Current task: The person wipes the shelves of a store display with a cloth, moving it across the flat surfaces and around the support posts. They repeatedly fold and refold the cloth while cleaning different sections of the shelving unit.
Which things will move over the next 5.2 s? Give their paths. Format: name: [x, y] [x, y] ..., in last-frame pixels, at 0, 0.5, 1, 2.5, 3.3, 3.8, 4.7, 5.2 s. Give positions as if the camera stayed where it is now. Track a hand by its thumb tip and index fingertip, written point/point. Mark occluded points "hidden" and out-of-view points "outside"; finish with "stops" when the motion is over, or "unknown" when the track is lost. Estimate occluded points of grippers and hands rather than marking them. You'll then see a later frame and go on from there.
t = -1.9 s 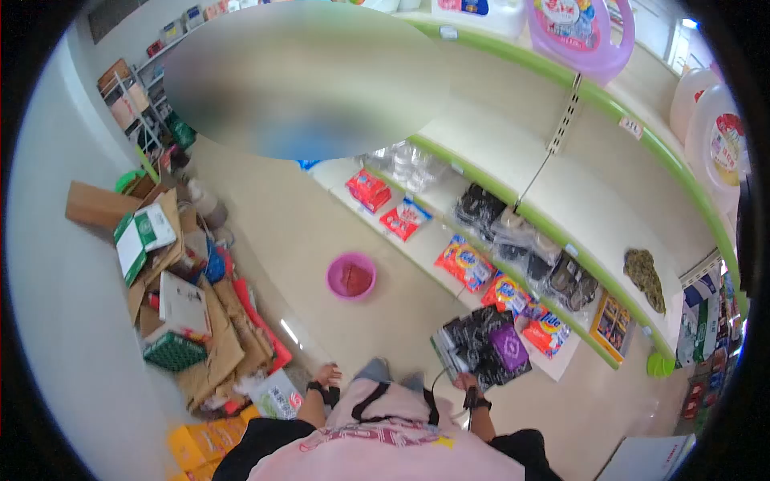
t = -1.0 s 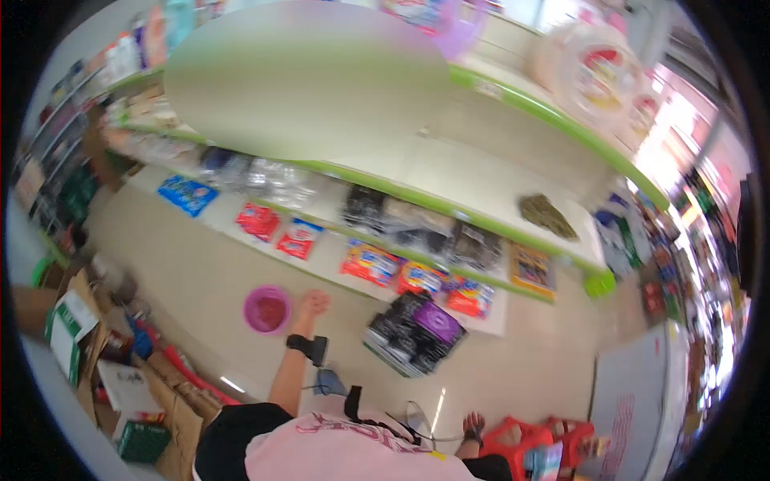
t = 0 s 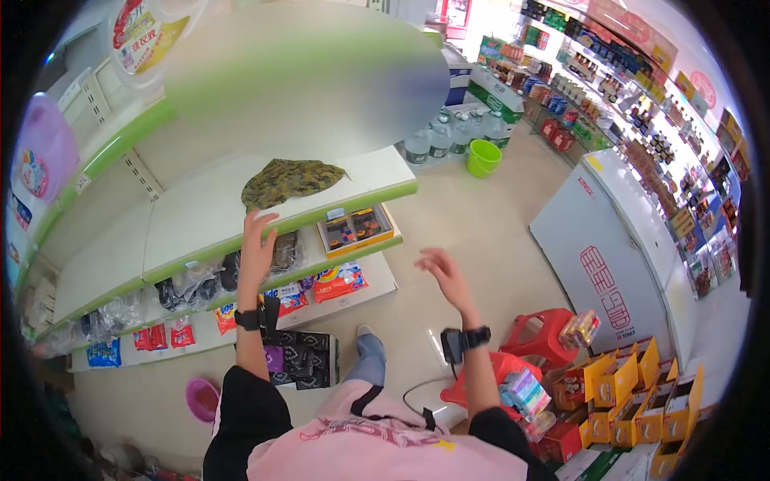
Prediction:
olive green patterned cloth: [286, 182] [284, 184] [362, 174] [346, 181] [344, 180] [332, 154] [336, 161] [339, 172]
left hand: [271, 232]/[269, 216] [290, 184]/[278, 169] [384, 181]/[371, 169] [355, 186]/[344, 167] [361, 197]/[356, 182] [336, 165]/[335, 151] [349, 175]/[354, 162] [359, 177]/[357, 175]
right hand: [428, 263]/[423, 251] [308, 194]/[297, 174] [403, 181]/[388, 167] [373, 176]/[357, 171] [389, 188]/[372, 177] [364, 156]/[351, 148] [372, 160]/[363, 156] [369, 163]/[366, 165]

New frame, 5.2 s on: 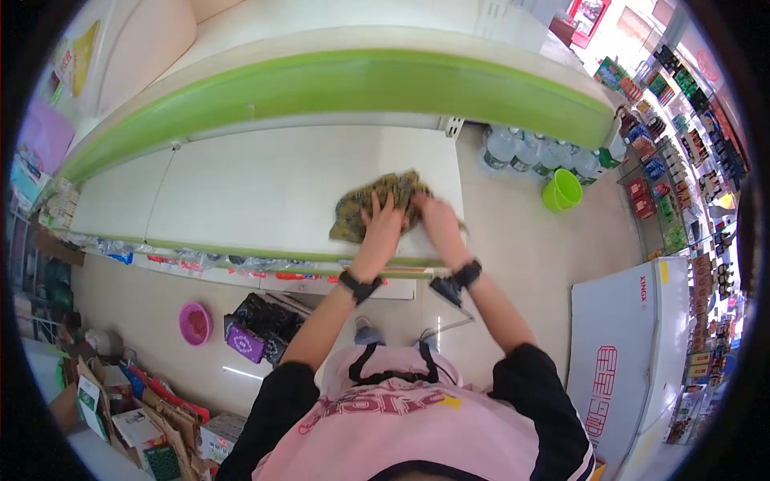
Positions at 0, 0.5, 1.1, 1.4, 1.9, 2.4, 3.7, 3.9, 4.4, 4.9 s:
olive green patterned cloth: [380, 202] [383, 210] [372, 209] [355, 208] [369, 207] [362, 207] [356, 215] [353, 214] [362, 220] [364, 205]
left hand: [401, 222]/[401, 215] [394, 255]/[398, 243] [400, 242]/[396, 234] [363, 239]/[360, 230] [409, 235]/[402, 227] [370, 226]/[368, 218] [378, 244]/[376, 238] [364, 240]/[361, 234] [392, 251]/[389, 250] [419, 218]/[398, 198]
right hand: [421, 207]/[418, 205] [425, 251]/[416, 243] [422, 248]/[416, 237] [386, 246]/[382, 234] [434, 240]/[433, 229] [391, 237]/[391, 227] [394, 231]/[396, 234] [388, 230]/[388, 230] [420, 252]/[412, 244] [427, 213]/[418, 205]

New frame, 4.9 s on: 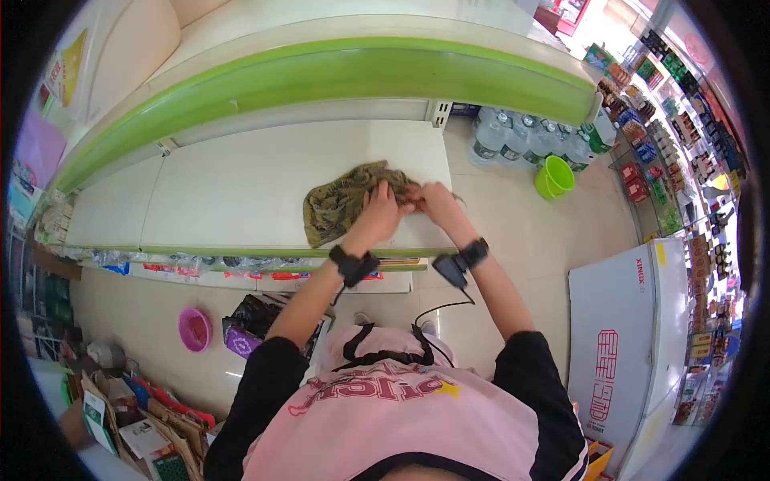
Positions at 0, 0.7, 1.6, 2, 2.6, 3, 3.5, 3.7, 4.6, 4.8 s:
olive green patterned cloth: [354, 198] [361, 183] [357, 182] [365, 185] [360, 171] [376, 195] [377, 183] [377, 167] [431, 146] [421, 149]
left hand: [410, 209]/[388, 190] [408, 214]/[401, 194] [408, 204]/[390, 180] [393, 244]/[388, 219] [407, 187]/[395, 174] [422, 266]/[414, 234] [449, 201]/[416, 177] [437, 162]/[411, 156] [435, 159]/[408, 149] [430, 126]/[411, 130]
right hand: [417, 203]/[408, 196] [420, 200]/[412, 193] [407, 177]/[403, 178] [411, 227]/[405, 222] [413, 164]/[403, 160] [440, 242]/[429, 232] [439, 172]/[429, 165] [433, 148]/[424, 142] [443, 145]/[435, 138] [435, 122]/[430, 119]

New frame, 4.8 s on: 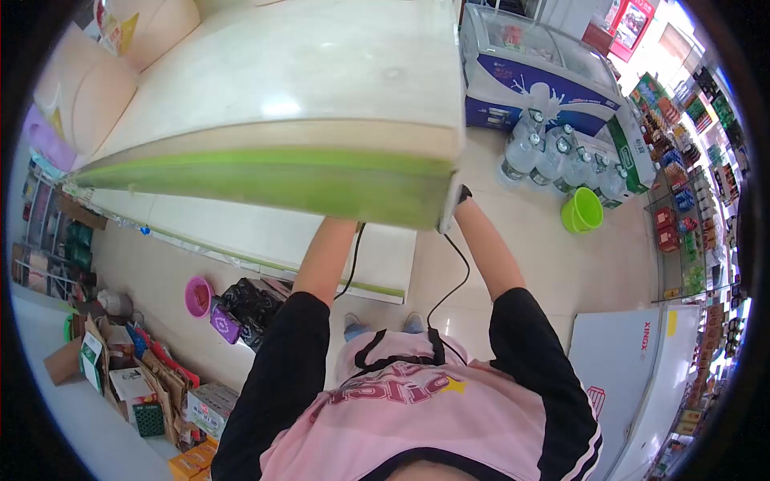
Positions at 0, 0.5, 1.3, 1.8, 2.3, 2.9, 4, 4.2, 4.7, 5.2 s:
olive green patterned cloth: [399, 175] [357, 187] [361, 209] [356, 177] [308, 226] [310, 205] [293, 231] [280, 214] [253, 210] [232, 201]
left hand: [413, 149]/[401, 150] [385, 231]/[378, 216] [406, 190]/[394, 174] [409, 168]/[397, 155] [321, 293]/[323, 251] [325, 205]/[322, 192] [319, 275]/[320, 251] [306, 265]/[308, 243] [249, 246]/[257, 232] [214, 227]/[221, 210]
right hand: [422, 145]/[417, 141] [403, 221]/[395, 212] [406, 179]/[398, 170] [413, 157]/[406, 148] [351, 260]/[343, 249] [339, 174]/[332, 167] [349, 262]/[335, 254] [335, 261]/[308, 251] [284, 244]/[252, 237] [246, 228]/[226, 215]

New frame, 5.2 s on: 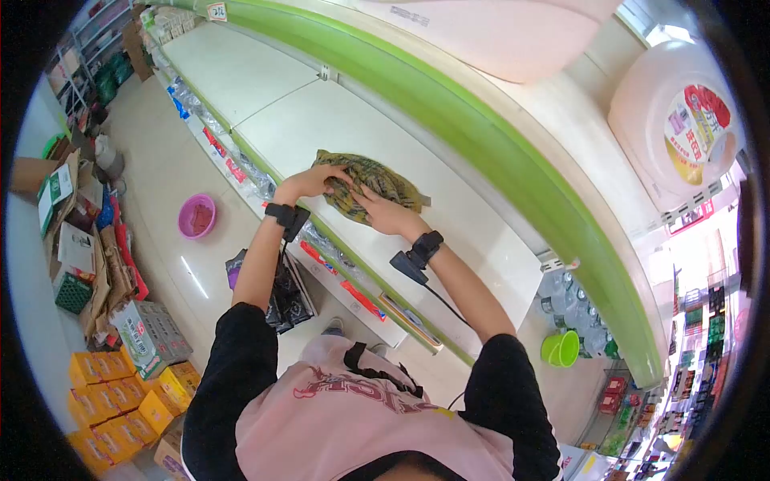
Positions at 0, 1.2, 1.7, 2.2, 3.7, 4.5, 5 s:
olive green patterned cloth: [368, 184] [414, 244] [346, 161] [370, 203] [359, 189] [334, 144] [343, 175]
left hand: [328, 192]/[349, 182] [393, 266]/[394, 262] [318, 148]/[320, 148] [368, 232]/[369, 228] [355, 220]/[354, 218] [317, 131]/[317, 131] [346, 210]/[348, 205]
right hand: [366, 220]/[352, 191] [448, 305]/[437, 288] [345, 178]/[340, 173] [401, 258]/[395, 254] [371, 254]/[378, 248] [333, 148]/[337, 151] [371, 226]/[373, 226]

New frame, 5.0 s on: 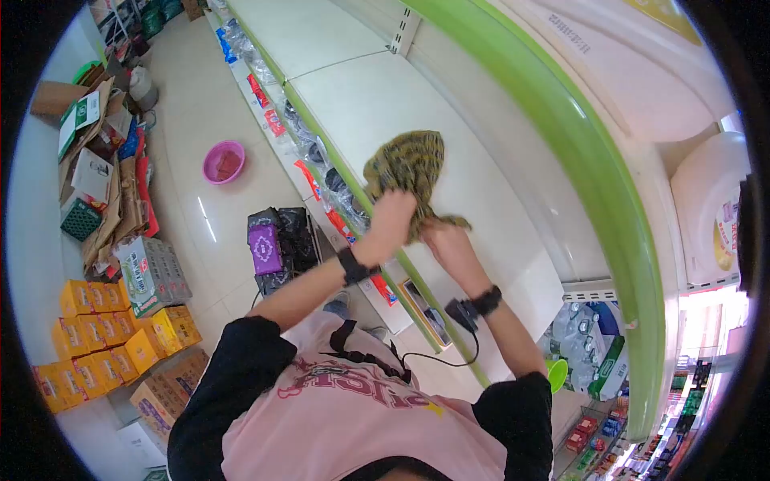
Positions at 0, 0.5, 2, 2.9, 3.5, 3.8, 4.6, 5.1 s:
olive green patterned cloth: [407, 174] [417, 195] [393, 165] [356, 101] [363, 129] [371, 140] [388, 69] [387, 64]
left hand: [401, 212]/[404, 207] [397, 229]/[404, 220] [401, 213]/[401, 205] [325, 93]/[325, 88] [363, 171]/[366, 159] [369, 187]/[375, 171] [393, 68]/[396, 65] [394, 66]/[396, 61]
right hand: [425, 237]/[426, 237] [425, 256]/[428, 254] [409, 237]/[413, 235] [330, 95]/[332, 100] [379, 176]/[379, 171] [389, 191]/[390, 186] [406, 86]/[409, 83] [407, 84]/[408, 80]

